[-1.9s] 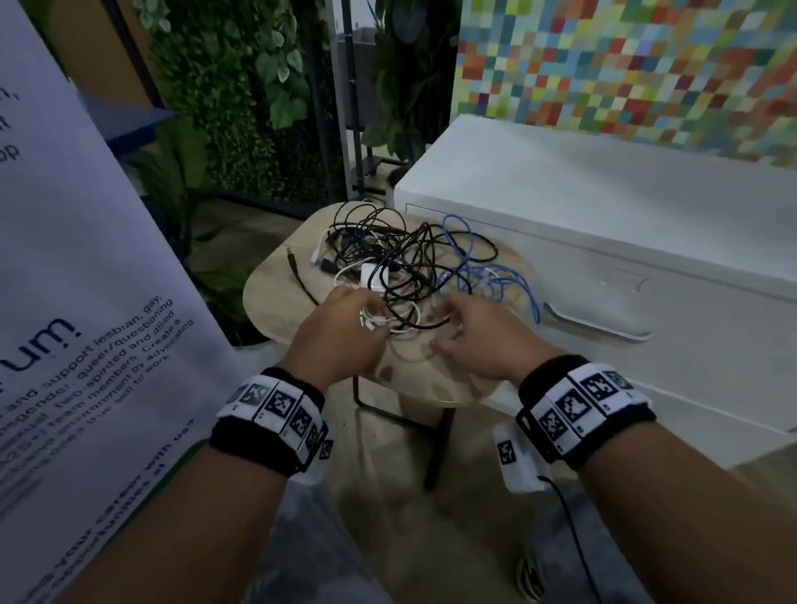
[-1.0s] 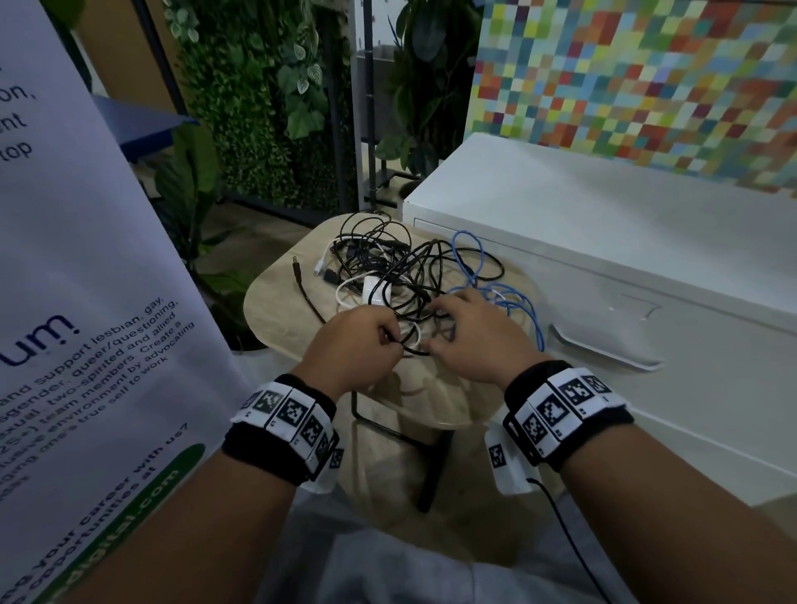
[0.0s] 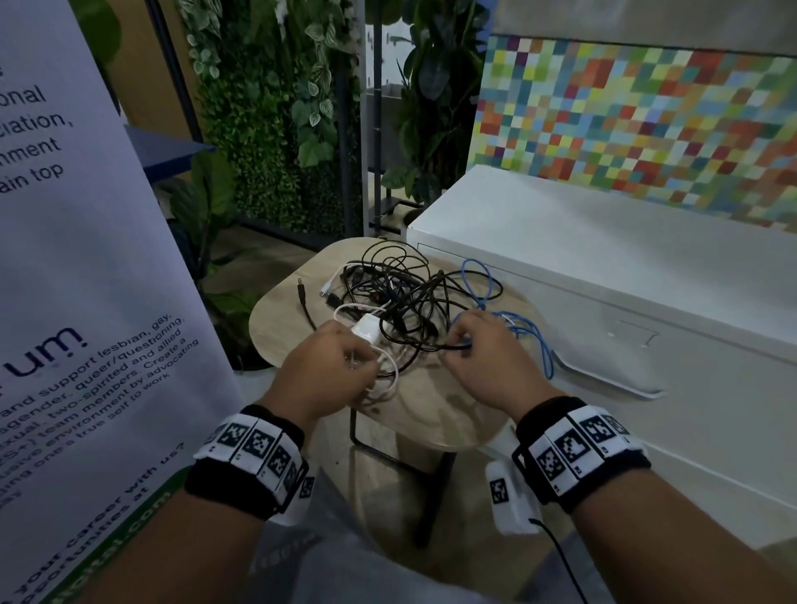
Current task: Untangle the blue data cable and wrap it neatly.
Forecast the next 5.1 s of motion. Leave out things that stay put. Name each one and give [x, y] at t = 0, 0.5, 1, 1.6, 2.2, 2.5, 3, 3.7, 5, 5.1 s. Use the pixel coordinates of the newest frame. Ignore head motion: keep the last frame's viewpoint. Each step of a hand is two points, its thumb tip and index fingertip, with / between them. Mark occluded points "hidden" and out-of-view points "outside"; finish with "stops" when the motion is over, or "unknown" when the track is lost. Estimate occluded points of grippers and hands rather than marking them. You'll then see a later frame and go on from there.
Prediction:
blue data cable: [502, 314] [479, 324] [466, 339] [486, 326] [485, 341] [480, 332] [479, 351] [491, 323] [478, 320] [480, 318]
white charger with cable: [367, 330] [373, 329] [374, 330] [389, 329] stops
tangle of black cables: [403, 295] [410, 305] [410, 305] [407, 291] [427, 295] [426, 288] [437, 298] [445, 318] stops
left hand: [374, 361]/[375, 364] [380, 348]/[366, 313] [352, 352]/[363, 315] [474, 363]/[473, 308] [445, 299]/[425, 277] [453, 314]/[459, 310] [443, 275]/[428, 310] [474, 330]/[469, 273] [464, 322]/[458, 276] [481, 326]/[471, 288]
right hand: [444, 351]/[450, 349] [490, 353]/[491, 320] [491, 360]/[482, 332] [486, 348]/[496, 351] [522, 358]/[506, 350] [466, 346]/[480, 340] [494, 364]/[489, 358] [490, 299]/[480, 312] [482, 319]/[460, 313] [486, 318]/[465, 310]

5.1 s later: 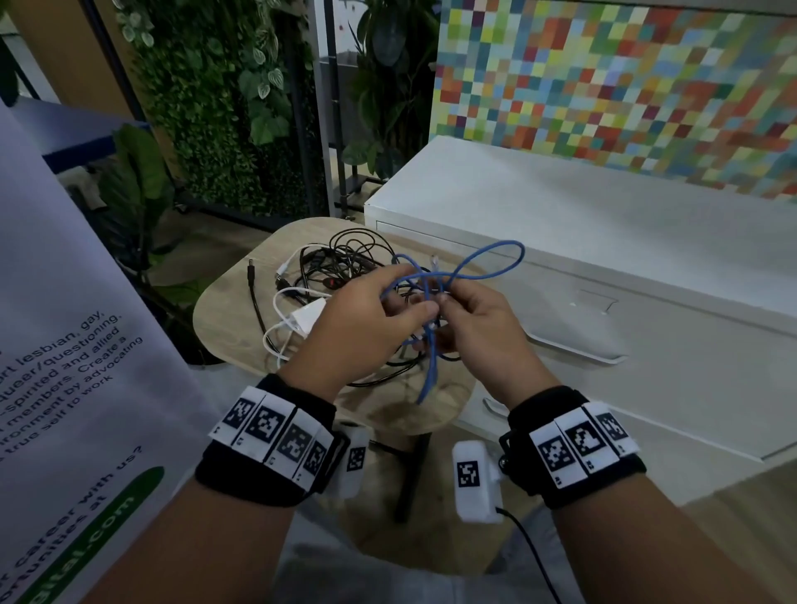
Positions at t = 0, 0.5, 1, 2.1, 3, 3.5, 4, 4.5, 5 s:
blue data cable: [431, 296] [414, 304] [396, 318] [420, 309] [438, 242] [425, 256] [425, 260] [378, 309] [420, 327]
left hand: [433, 304]/[423, 265] [364, 299]/[381, 297] [388, 285]/[383, 308] [319, 234]/[339, 246] [329, 229]/[342, 266] [276, 221]/[293, 245] [341, 248]/[362, 268] [335, 244]/[357, 252] [407, 285]/[410, 309]
right hand: [439, 296]/[417, 288] [459, 281]/[444, 288] [519, 249]/[510, 241] [510, 293]/[500, 276] [447, 256]/[442, 263] [469, 273]/[457, 289] [440, 281]/[422, 280] [402, 331]/[395, 333] [395, 338]/[405, 350]

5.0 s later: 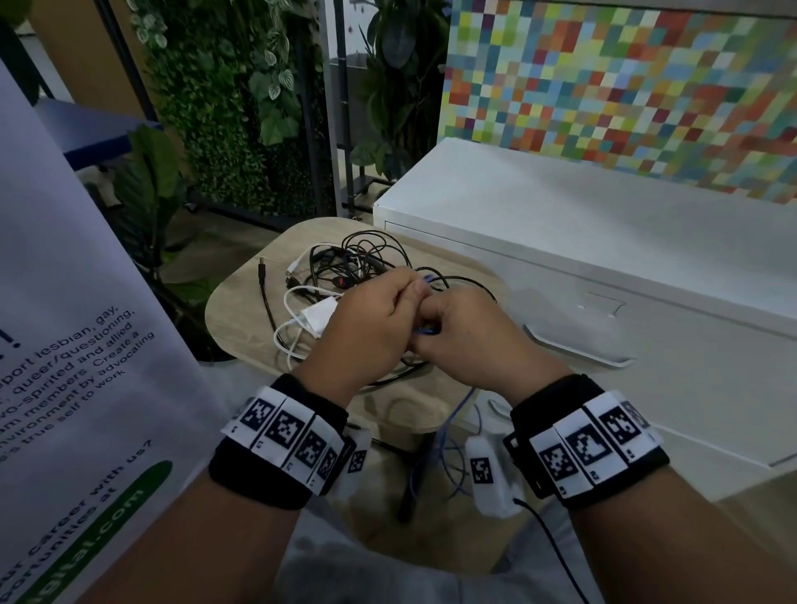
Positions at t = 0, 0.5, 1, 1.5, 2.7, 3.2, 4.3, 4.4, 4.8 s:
blue data cable: [430, 326] [429, 310] [419, 288] [398, 292] [427, 321] [378, 264] [380, 278] [389, 295] [442, 334]
left hand: [417, 284]/[420, 308] [415, 286]/[428, 325] [382, 265]/[395, 292] [392, 261]/[412, 272] [388, 273]/[397, 300] [286, 232]/[306, 243] [271, 248]/[291, 263] [296, 253]/[316, 270] [394, 273]/[409, 286]
right hand: [404, 337]/[414, 348] [430, 298]/[451, 303] [452, 276]/[447, 288] [411, 333]/[403, 343] [434, 307]/[450, 330] [452, 340]/[474, 356] [478, 357]/[485, 350] [481, 344]/[478, 345] [447, 312]/[437, 315]

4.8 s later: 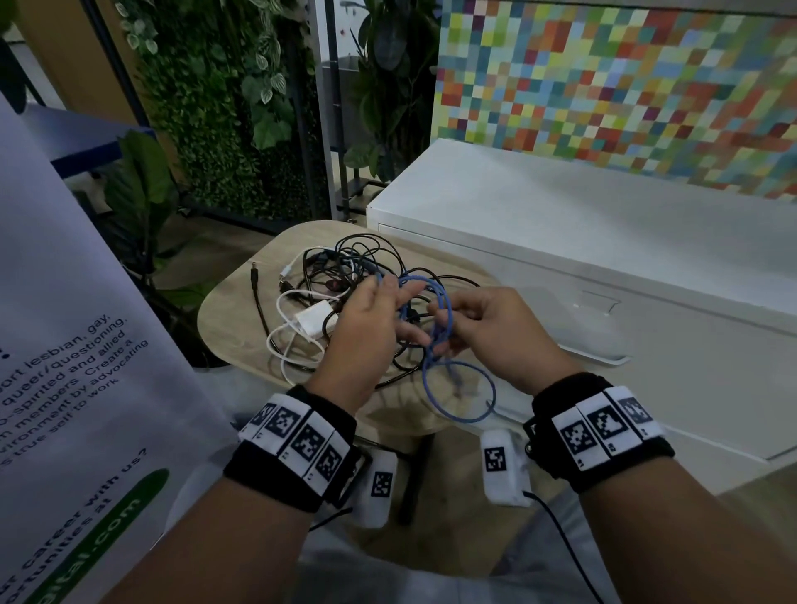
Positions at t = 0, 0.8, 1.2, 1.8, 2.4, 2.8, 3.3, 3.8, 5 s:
blue data cable: [436, 336] [339, 275] [370, 298] [417, 304] [414, 278] [400, 263] [417, 279] [418, 295] [402, 296]
left hand: [387, 276]/[402, 288] [206, 225]/[227, 243] [264, 234]/[287, 261] [338, 234]/[358, 261] [327, 241]/[347, 264] [315, 229]/[337, 253] [348, 242]/[367, 271] [364, 258]/[379, 280] [349, 248]/[364, 277]
right hand: [441, 314]/[431, 317] [496, 312]/[496, 324] [492, 310]/[483, 305] [469, 280]/[466, 298] [459, 296]/[466, 263] [502, 239]/[484, 231] [490, 314]/[468, 288] [460, 271]/[438, 251] [431, 275]/[415, 265]

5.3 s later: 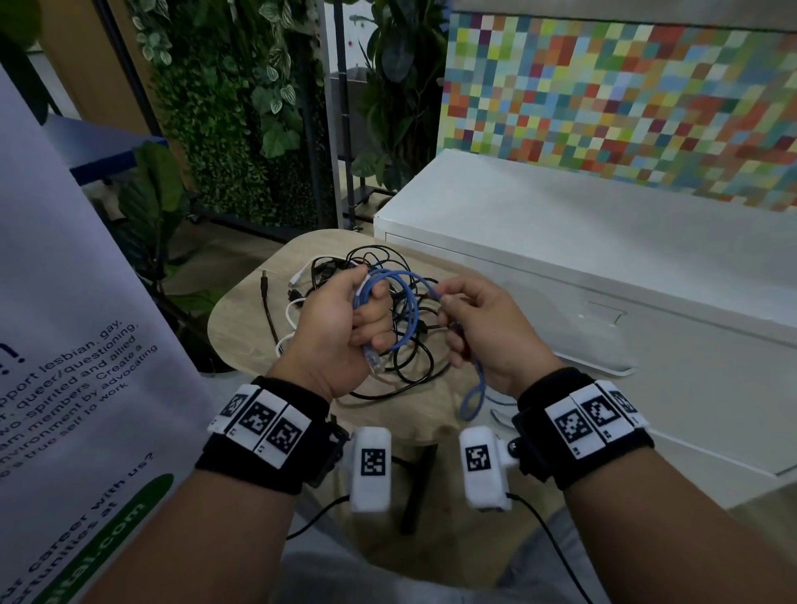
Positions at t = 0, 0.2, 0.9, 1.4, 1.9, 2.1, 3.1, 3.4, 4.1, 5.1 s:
blue data cable: [401, 311] [402, 304] [401, 301] [418, 336] [396, 288] [396, 297] [404, 327] [404, 302] [423, 346] [375, 303]
left hand: [365, 268]/[379, 292] [369, 266]/[397, 273] [415, 314]/[433, 312] [410, 308]/[398, 346] [408, 280]/[426, 287] [427, 309]/[409, 325] [400, 295]/[423, 294] [429, 308]/[424, 325] [405, 336]/[403, 367] [361, 268]/[382, 268]
right hand: [443, 300]/[430, 296] [432, 308]/[415, 312] [409, 351]/[421, 352] [455, 319]/[448, 316] [415, 346]/[401, 352] [416, 353]/[420, 368] [426, 342]/[415, 355] [420, 367]/[415, 376] [470, 309]/[460, 312] [418, 346]/[421, 363]

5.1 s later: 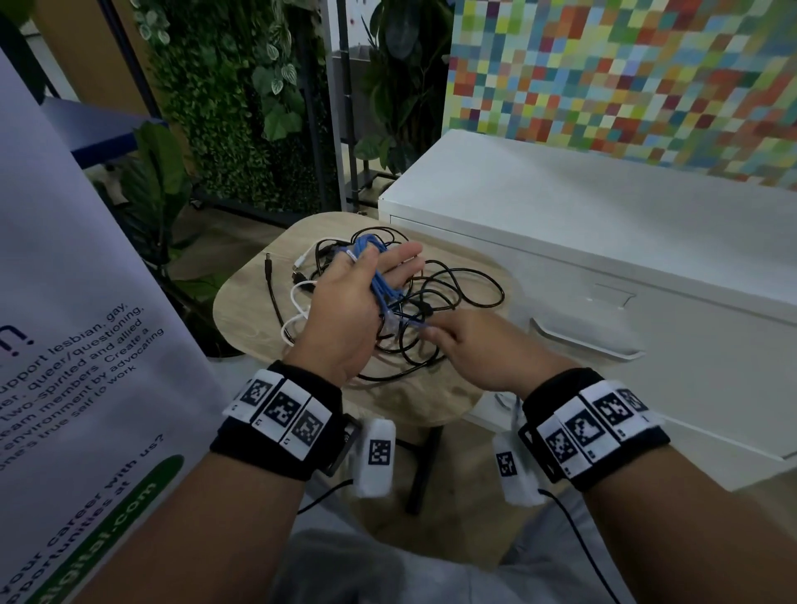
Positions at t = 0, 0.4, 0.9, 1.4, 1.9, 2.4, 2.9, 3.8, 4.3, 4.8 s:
blue data cable: [381, 284] [401, 291] [420, 314] [419, 339] [418, 332] [418, 328] [424, 320] [424, 294] [417, 297] [391, 289]
left hand: [366, 249]/[388, 248] [424, 298]/[410, 316] [431, 317]/[421, 346] [411, 299]/[414, 342] [408, 291]/[416, 325] [411, 276]/[406, 325] [414, 275]/[408, 319] [410, 272]/[432, 302] [389, 260]/[402, 297] [354, 246]/[374, 280]
right hand: [424, 328]/[427, 345] [431, 342]/[416, 343] [433, 329]/[422, 332] [433, 292]/[425, 293] [416, 328]/[415, 279] [442, 300]/[423, 293] [450, 293]/[435, 296] [414, 306]/[408, 283] [412, 325]/[416, 277] [417, 327]/[412, 325]

